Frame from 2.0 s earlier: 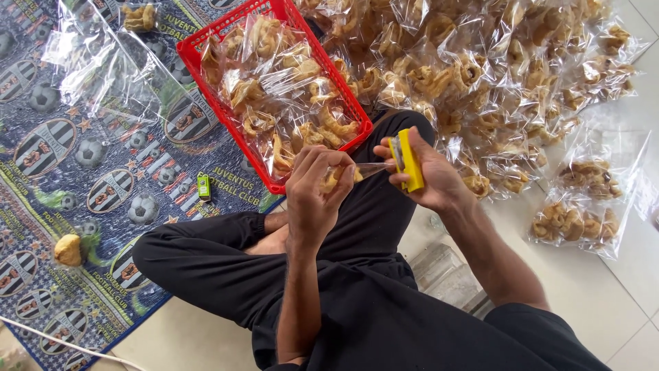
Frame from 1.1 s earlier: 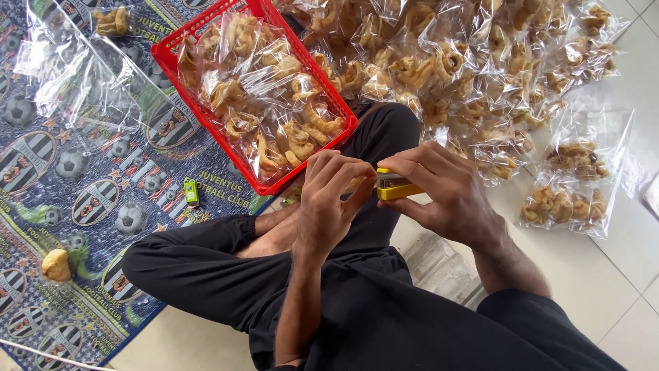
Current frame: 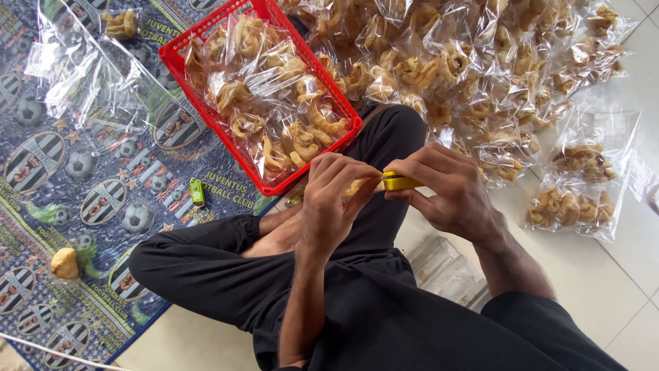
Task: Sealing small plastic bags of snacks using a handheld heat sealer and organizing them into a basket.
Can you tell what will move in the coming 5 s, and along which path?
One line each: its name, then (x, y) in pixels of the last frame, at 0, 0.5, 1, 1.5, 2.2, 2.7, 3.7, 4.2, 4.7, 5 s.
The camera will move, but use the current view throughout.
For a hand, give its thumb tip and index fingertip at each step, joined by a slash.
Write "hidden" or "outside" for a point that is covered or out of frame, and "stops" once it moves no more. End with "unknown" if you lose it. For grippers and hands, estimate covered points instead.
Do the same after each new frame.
yellow handheld sealer: (401, 181) (390, 170) (392, 168) (396, 164) (390, 169) (400, 168) (398, 168) (423, 148) (436, 160) (446, 168)
small clear snack bag: (358, 185) (316, 150) hidden hidden hidden hidden hidden hidden hidden hidden
small clear bag of chunky crackers: (310, 89) (310, 89) (310, 89) (310, 89) (310, 89) (310, 89) (283, 98) (351, 151) (376, 189) (386, 202)
left hand: (378, 176)/(380, 177) (326, 138)/(327, 136) (428, 29)/outside (311, 76)/(298, 16) (178, 168)/(166, 122) (230, 102)/(234, 98) (276, 95)/(277, 95) (343, 147)/(343, 147) (369, 163)/(374, 161) (367, 165)/(366, 150)
right hand: (386, 194)/(387, 170) (382, 176)/(383, 156) (380, 173)/(384, 160) (384, 170)/(388, 158) (379, 176)/(382, 162) (386, 172)/(393, 160) (386, 169)/(391, 155) (389, 152)/(386, 132) (400, 163)/(398, 160) (412, 167)/(407, 159)

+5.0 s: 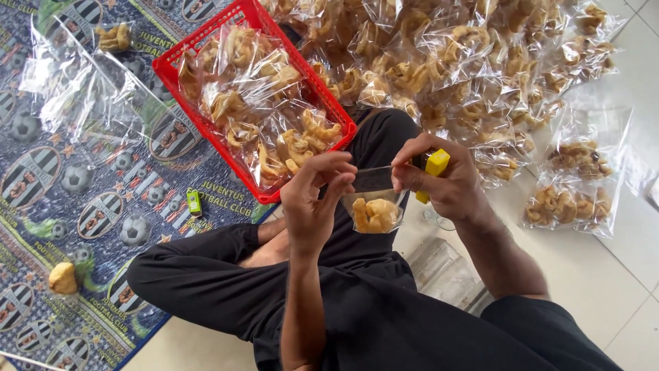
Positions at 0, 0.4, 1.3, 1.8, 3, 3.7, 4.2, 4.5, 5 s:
yellow handheld sealer: (432, 171) (440, 173) (441, 174) (445, 163) (417, 178) (430, 171) (436, 165) (433, 176) (413, 192)
small clear bag of chunky crackers: (375, 206) (379, 216) (372, 194) (378, 185) (370, 185) (355, 191) (358, 190) (367, 193) (375, 195)
left hand: (354, 171)/(352, 156) (358, 172)/(358, 168) (355, 172)/(356, 166) (369, 177)/(375, 177) (389, 177)/(387, 177) (354, 174)/(359, 177) (355, 172)/(360, 177) (364, 178)/(368, 182) (377, 183)/(382, 186)
right hand: (400, 171)/(394, 163) (410, 169)/(402, 161) (404, 175)/(400, 169) (410, 167)/(408, 163) (394, 183)/(390, 176) (401, 175)/(402, 173) (406, 184)/(417, 144) (402, 202)/(403, 163) (387, 213)/(386, 177)

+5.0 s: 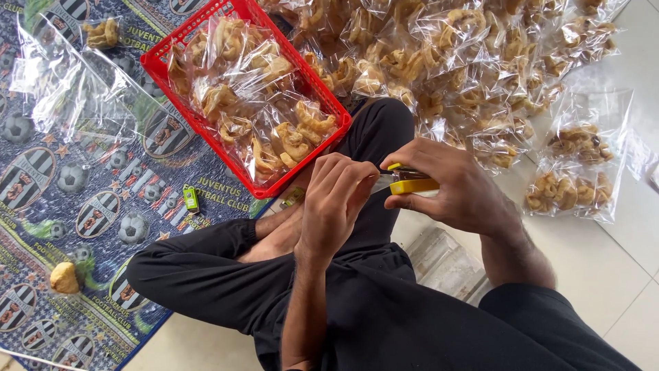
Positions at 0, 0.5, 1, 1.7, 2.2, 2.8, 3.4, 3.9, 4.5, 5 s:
yellow handheld sealer: (411, 179) (408, 181) (405, 180) (420, 178) (462, 146) (455, 147) (455, 147) (527, 88) (393, 156) (403, 157)
small clear bag of chunky crackers: (373, 183) (375, 183) (376, 184) (366, 184) (384, 163) (382, 166) (378, 167) (445, 48) hidden hidden
small clear bag of curled crackers: (291, 141) (291, 141) (291, 141) (291, 141) (291, 141) (291, 141) (291, 141) (291, 141) (293, 139) (316, 139)
left hand: (374, 171)/(378, 174) (373, 170)/(379, 170) (375, 172)/(381, 172) (369, 168)/(373, 171) (380, 176)/(377, 149) (370, 166)/(372, 163) (363, 163)/(370, 165) (311, 153)/(308, 148) (298, 126)/(278, 120) (318, 138)/(316, 140)
right hand: (384, 202)/(384, 164) (383, 204)/(380, 163) (383, 197)/(379, 166) (389, 181)/(385, 163) (429, 130)/(436, 126) (423, 131)/(429, 126) (422, 130)/(430, 126) (511, 57)/(525, 48) (370, 156)/(367, 145) (376, 152)/(366, 140)

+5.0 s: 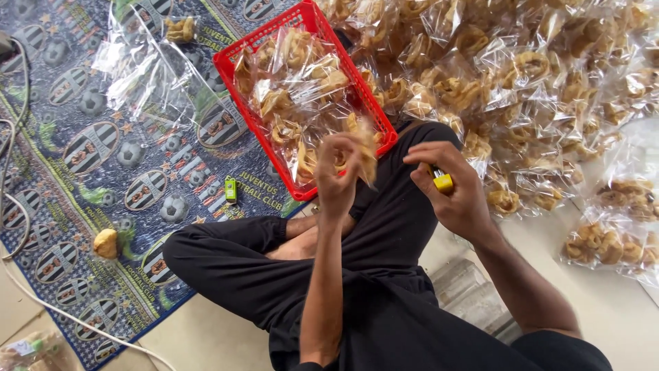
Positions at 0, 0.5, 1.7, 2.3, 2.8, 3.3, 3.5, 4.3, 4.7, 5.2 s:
yellow handheld sealer: (441, 178) (459, 180) (463, 179) (459, 181) (470, 179) (463, 181) (469, 179) (468, 183) (469, 186) (467, 190)
small clear bag of curled crackers: (358, 150) (401, 190) (408, 185) (407, 189) (411, 194) (408, 199) (406, 215) (401, 217) (396, 211) (395, 206)
left hand: (358, 150)/(355, 151) (392, 178)/(394, 169) (394, 167)/(395, 160) (386, 165)/(388, 161) (386, 168)/(389, 170) (388, 170)/(392, 168) (373, 169)/(377, 166) (382, 178)/(389, 177) (380, 177)/(387, 176) (380, 176)/(384, 171)
right hand: (413, 170)/(406, 157) (425, 172)/(418, 175) (435, 166)/(430, 162) (434, 167)/(429, 166) (443, 162)/(437, 161) (433, 170)/(429, 163) (440, 164)/(438, 161) (430, 176)/(427, 173) (430, 178)/(427, 176) (430, 180)/(426, 180)

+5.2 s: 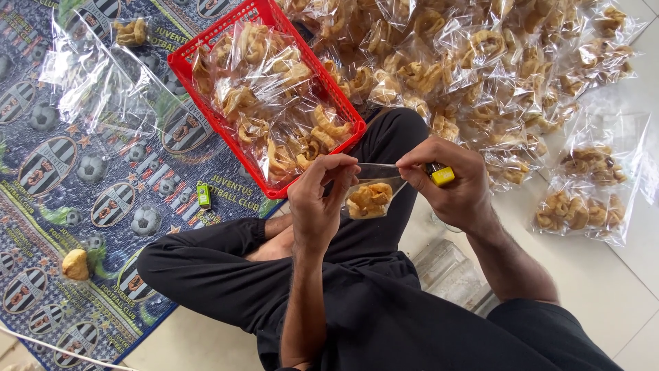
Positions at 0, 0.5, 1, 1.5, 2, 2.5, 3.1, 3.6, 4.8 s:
yellow handheld sealer: (440, 174) (434, 175) (424, 178) (427, 177) (435, 160) (432, 145) (400, 183) (399, 183) (569, 92)
small clear bag of curled crackers: (369, 196) (370, 186) (362, 189) (351, 187) (330, 185) (337, 186) (360, 186) (358, 186) hidden
left hand: (353, 166)/(357, 161) (368, 172)/(371, 165) (386, 177)/(386, 168) (346, 164)/(350, 165) (317, 160)/(321, 161) (334, 161)/(336, 163) (367, 172)/(371, 172) (365, 172)/(370, 172) (316, 153)/(310, 143)
right hand: (403, 166)/(399, 166) (399, 173)/(393, 165) (394, 176)/(389, 173) (398, 175)/(395, 175) (418, 138)/(414, 127) (411, 167)/(418, 121) (382, 202)/(379, 165) (383, 199)/(379, 170) (544, 74)/(568, 56)

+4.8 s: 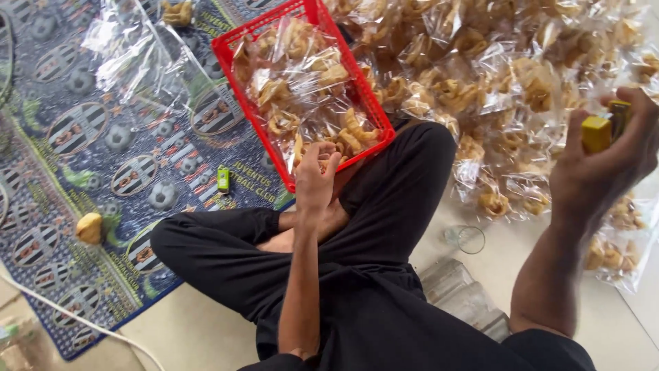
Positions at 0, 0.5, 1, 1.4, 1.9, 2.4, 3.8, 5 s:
yellow handheld sealer: (604, 126) (407, 195) (438, 182) (463, 160) (482, 171) (478, 176) (471, 173) (435, 184)
small clear bag with two crackers: (328, 68) (328, 68) (344, 93) (420, 183) (425, 187) (418, 197) (407, 179) (404, 178)
left hand: (340, 157)/(335, 147) (308, 89)/(304, 87) (346, 102)/(347, 102) (411, 179)/(414, 182) (404, 157)/(402, 141) (395, 162)/(397, 157) (381, 159)/(380, 150) (404, 177)/(404, 169)
right hand: (580, 105)/(608, 90) (387, 199)/(386, 173) (413, 171)/(405, 168) (436, 160)/(434, 134) (450, 156)/(447, 153) (450, 161)/(448, 155) (442, 153)/(440, 151) (418, 179)/(421, 176)

